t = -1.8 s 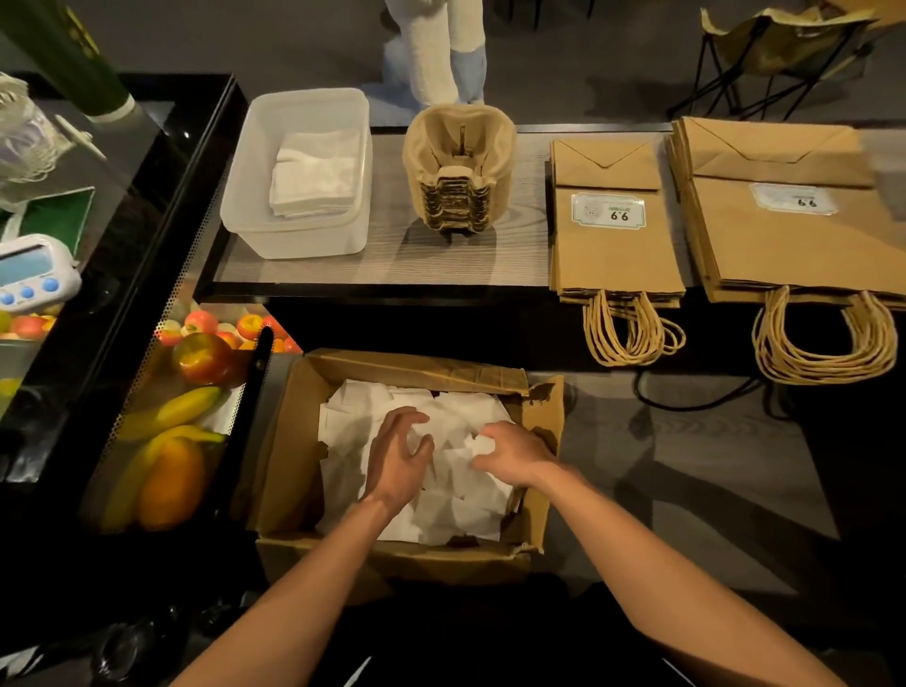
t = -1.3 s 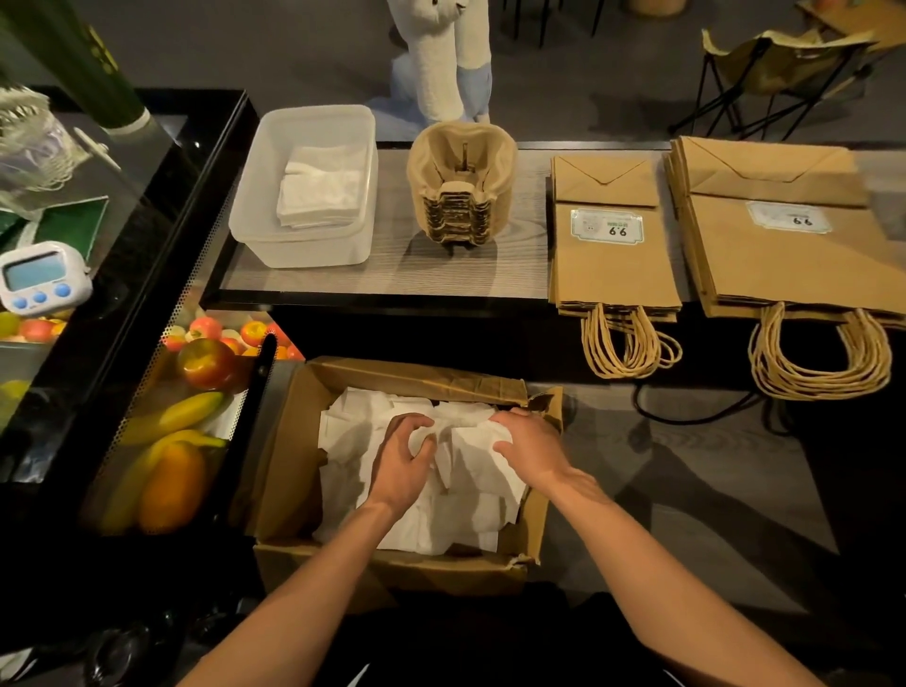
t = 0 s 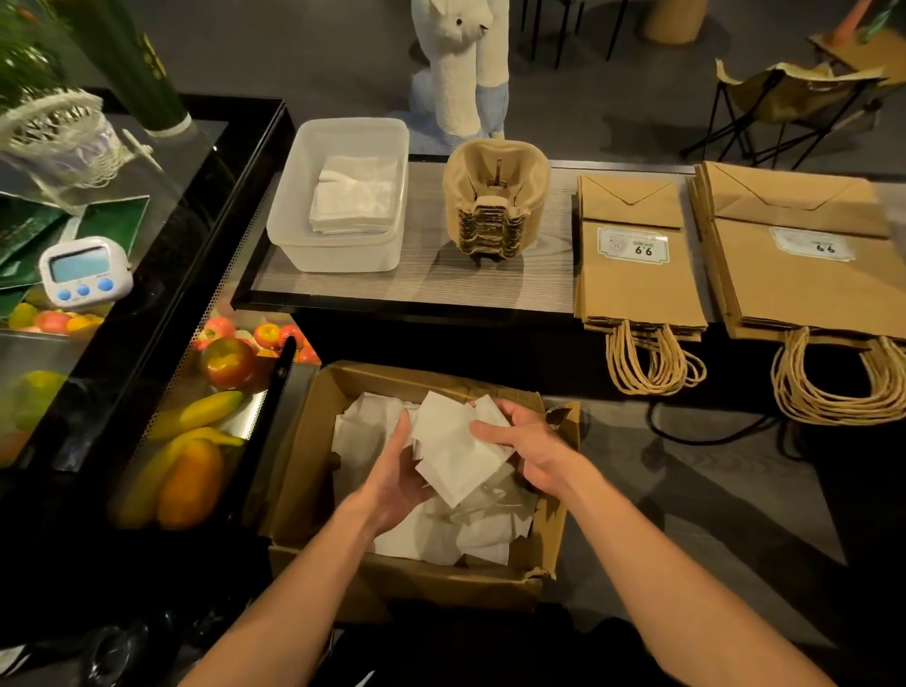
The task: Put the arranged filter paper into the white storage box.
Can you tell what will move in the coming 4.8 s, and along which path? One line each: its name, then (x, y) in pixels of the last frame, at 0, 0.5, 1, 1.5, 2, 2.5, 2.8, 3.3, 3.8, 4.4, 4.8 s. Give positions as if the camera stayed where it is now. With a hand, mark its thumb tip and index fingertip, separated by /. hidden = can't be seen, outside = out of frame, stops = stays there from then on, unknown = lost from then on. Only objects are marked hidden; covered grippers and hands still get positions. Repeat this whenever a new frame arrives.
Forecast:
stack of white filter papers: (459, 445) (457, 436) (455, 443) (460, 458) (451, 420) (453, 440) (454, 438) (460, 443) (458, 454) (453, 446) (469, 434)
left hand: (408, 415)/(440, 428) (390, 410)/(438, 426) (406, 414)/(455, 433) (470, 469)/(467, 447) (449, 446)/(446, 442) (428, 423)/(444, 426) (432, 431)/(443, 432) (437, 436)/(449, 433) (439, 430)/(431, 430) (423, 422)/(412, 423) (437, 433)/(426, 435)
right hand: (469, 431)/(474, 405) (464, 418)/(465, 394) (469, 420)/(471, 397) (436, 426)/(438, 420) (465, 376)/(462, 371) (467, 423)/(480, 404) (470, 417)/(479, 409) (468, 426)/(476, 414) (463, 447)/(466, 429) (486, 446)/(489, 441) (473, 417)/(485, 410)

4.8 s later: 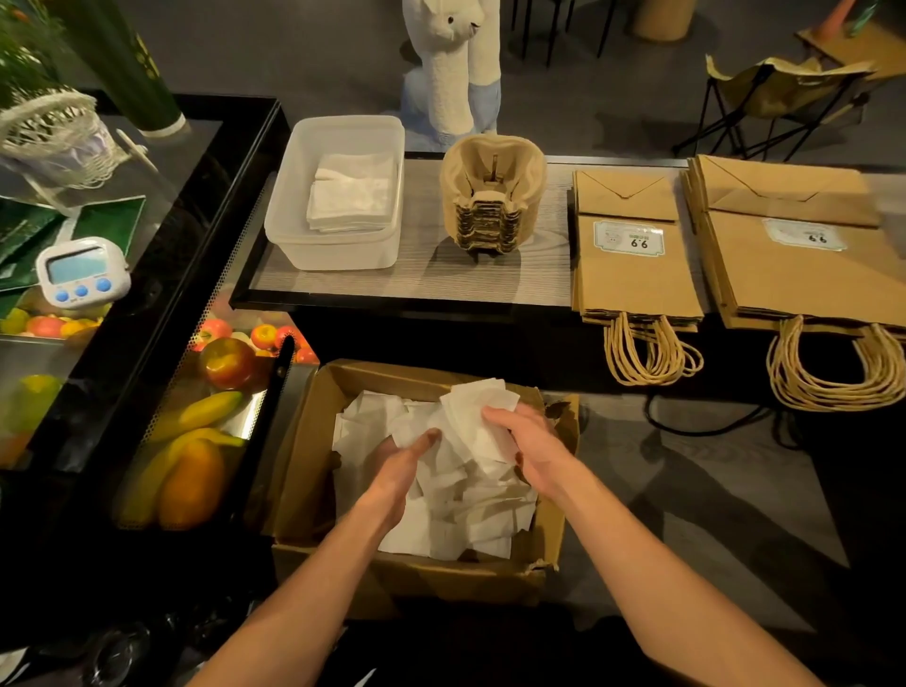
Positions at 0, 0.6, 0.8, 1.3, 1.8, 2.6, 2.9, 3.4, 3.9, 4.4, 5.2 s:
stack of white filter papers: (470, 429) (468, 439) (467, 439) (466, 435) (467, 445) (470, 442) (465, 445) (467, 434) (462, 441) (445, 435) (419, 492)
left hand: (438, 428)/(427, 431) (444, 430)/(432, 426) (449, 434)/(441, 427) (429, 417)/(417, 418) (430, 416)/(432, 421) (441, 432)/(433, 422) (441, 427)/(444, 425) (450, 448)/(460, 422) (453, 432)/(441, 416) (395, 396)/(461, 412) (426, 457)/(440, 454)
right hand: (474, 412)/(485, 405) (491, 418)/(502, 403) (480, 424)/(478, 413) (486, 418)/(489, 408) (478, 427)/(485, 417) (478, 425)/(480, 414) (476, 433)/(480, 421) (478, 415)/(484, 399) (473, 430)/(474, 411) (455, 428)/(457, 400) (496, 489)/(482, 452)

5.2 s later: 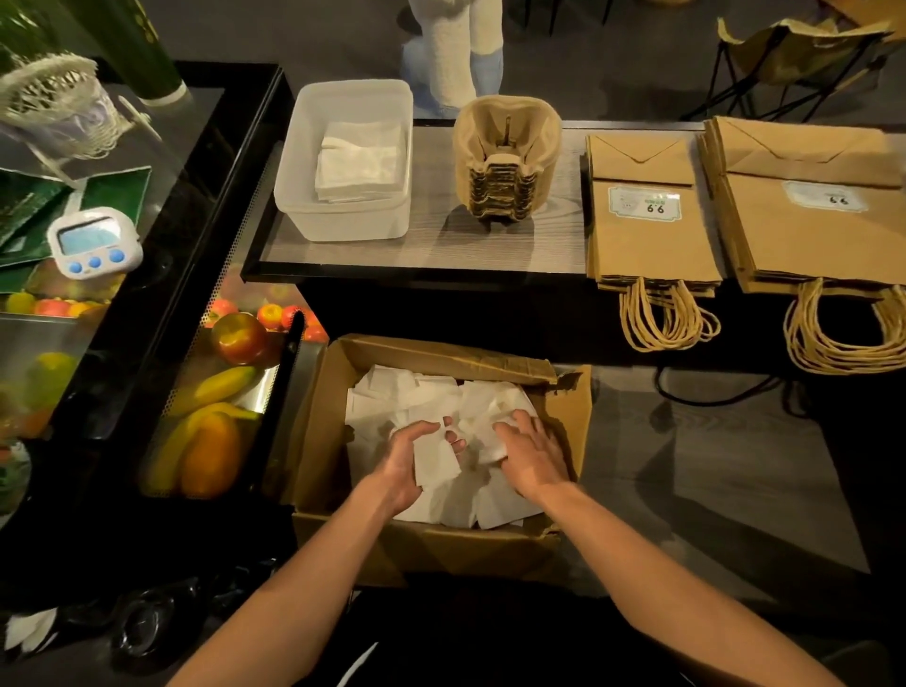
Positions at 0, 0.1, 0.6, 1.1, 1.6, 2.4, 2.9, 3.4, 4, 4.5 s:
stack of white filter papers: (433, 462) (432, 461) (425, 451) (453, 425) (450, 429) (454, 417) (455, 421) (457, 426) (463, 425) (470, 422)
left hand: (439, 428)/(453, 425) (436, 431)/(449, 429) (429, 412)/(441, 419) (459, 415)/(465, 417) (455, 419)/(466, 421) (447, 397)/(458, 399) (447, 391)/(471, 396) (433, 380)/(472, 396) (452, 398)/(468, 405) (455, 402)/(466, 408)
right hand: (508, 459)/(494, 424) (502, 440)/(490, 428) (498, 415)/(498, 400) (481, 419)/(484, 381) (483, 404)/(487, 395) (480, 410)/(476, 390) (468, 410)/(469, 385) (452, 417)/(468, 380) (487, 397)/(489, 390) (504, 383)/(503, 377)

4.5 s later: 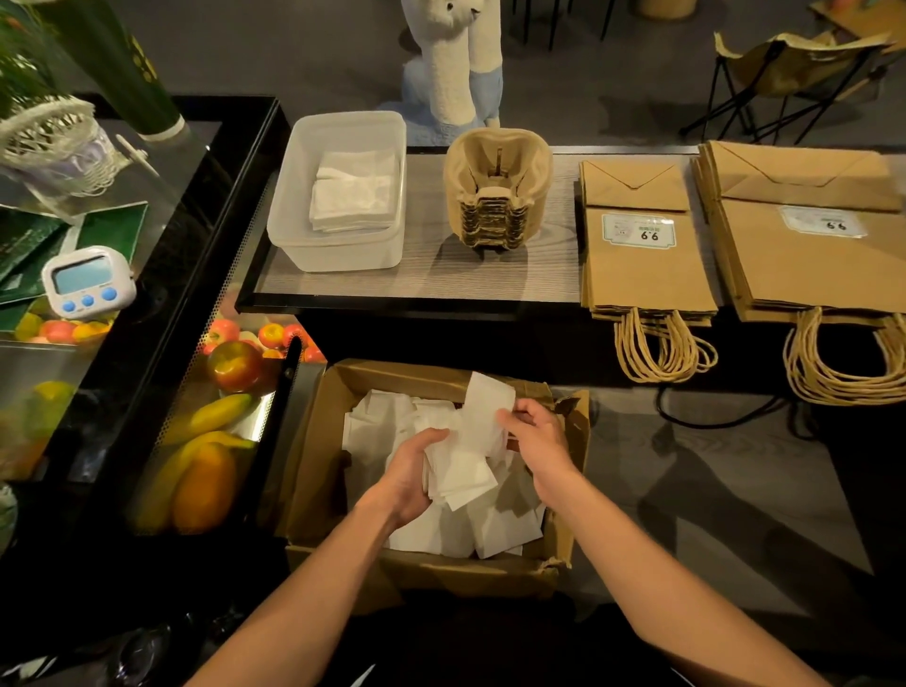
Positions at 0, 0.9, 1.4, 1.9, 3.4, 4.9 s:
stack of white filter papers: (466, 450) (426, 429) (422, 429) (426, 435) (436, 418) (489, 266)
left hand: (450, 431)/(462, 436) (425, 414)/(441, 404) (416, 408)/(430, 400) (423, 415)/(436, 406) (441, 399)/(458, 391) (477, 283)/(461, 234)
right hand: (501, 411)/(499, 404) (466, 455)/(464, 461) (461, 439)/(464, 448) (460, 436)/(464, 447) (452, 420)/(476, 418) (500, 277)/(516, 238)

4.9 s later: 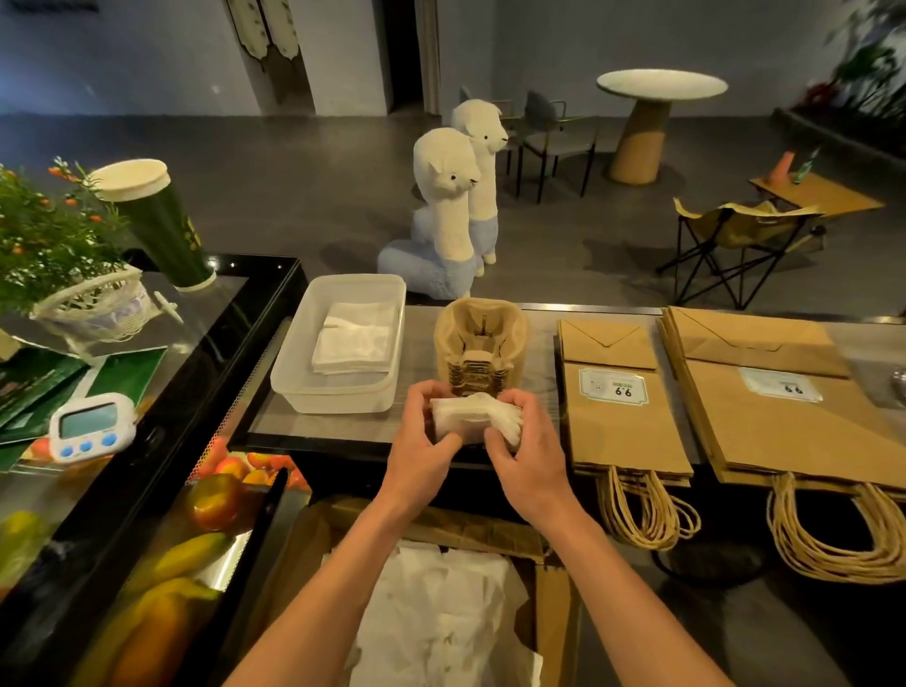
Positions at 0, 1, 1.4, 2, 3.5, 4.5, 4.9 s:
stack of white filter papers: (474, 418) (477, 420) (472, 425) (473, 419) (317, 355) (331, 359) (334, 368)
left hand: (462, 433)/(448, 389) (460, 423)/(456, 395) (448, 414)/(442, 381) (461, 428)/(448, 392) (306, 348)/(291, 320) (326, 360)/(327, 345) (335, 361)/(346, 365)
right hand: (484, 428)/(499, 394) (493, 428)/(498, 396) (476, 464)/(488, 399) (489, 432)/(497, 393) (367, 335)/(386, 307) (357, 362)/(353, 343) (352, 357)/(351, 358)

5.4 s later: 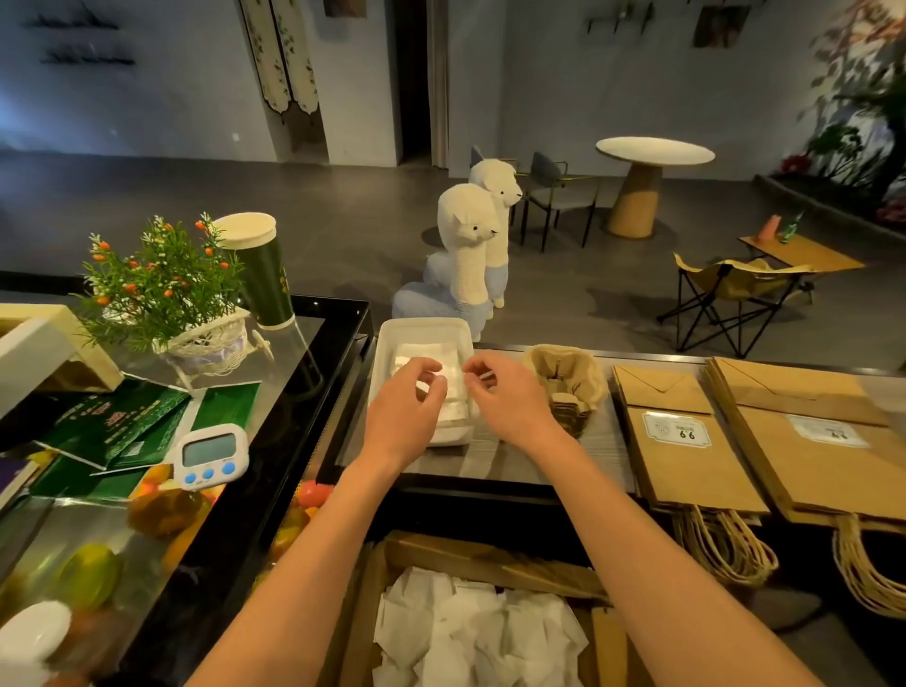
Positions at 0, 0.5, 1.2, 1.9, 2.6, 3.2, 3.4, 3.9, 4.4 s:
bunch of white filter papers: hidden hidden (528, 643) (508, 644) (504, 652) (507, 644) (504, 640) (512, 645) (524, 599)
left hand: (443, 372)/(442, 362) (491, 514)/(498, 506) (489, 657)/(485, 645) (456, 629)/(454, 629) (509, 677)/(491, 647) (477, 626)/(477, 626) (490, 663)/(486, 643) (446, 645)/(469, 632) (492, 595)/(475, 599)
right hand: (468, 372)/(462, 369) (522, 495)/(517, 486) outside/(547, 622) (523, 646)/(530, 640) (534, 642)/(540, 624) (509, 657)/(535, 639) (513, 647)/(537, 636) (535, 639)/(546, 625) (526, 613)/(529, 597)

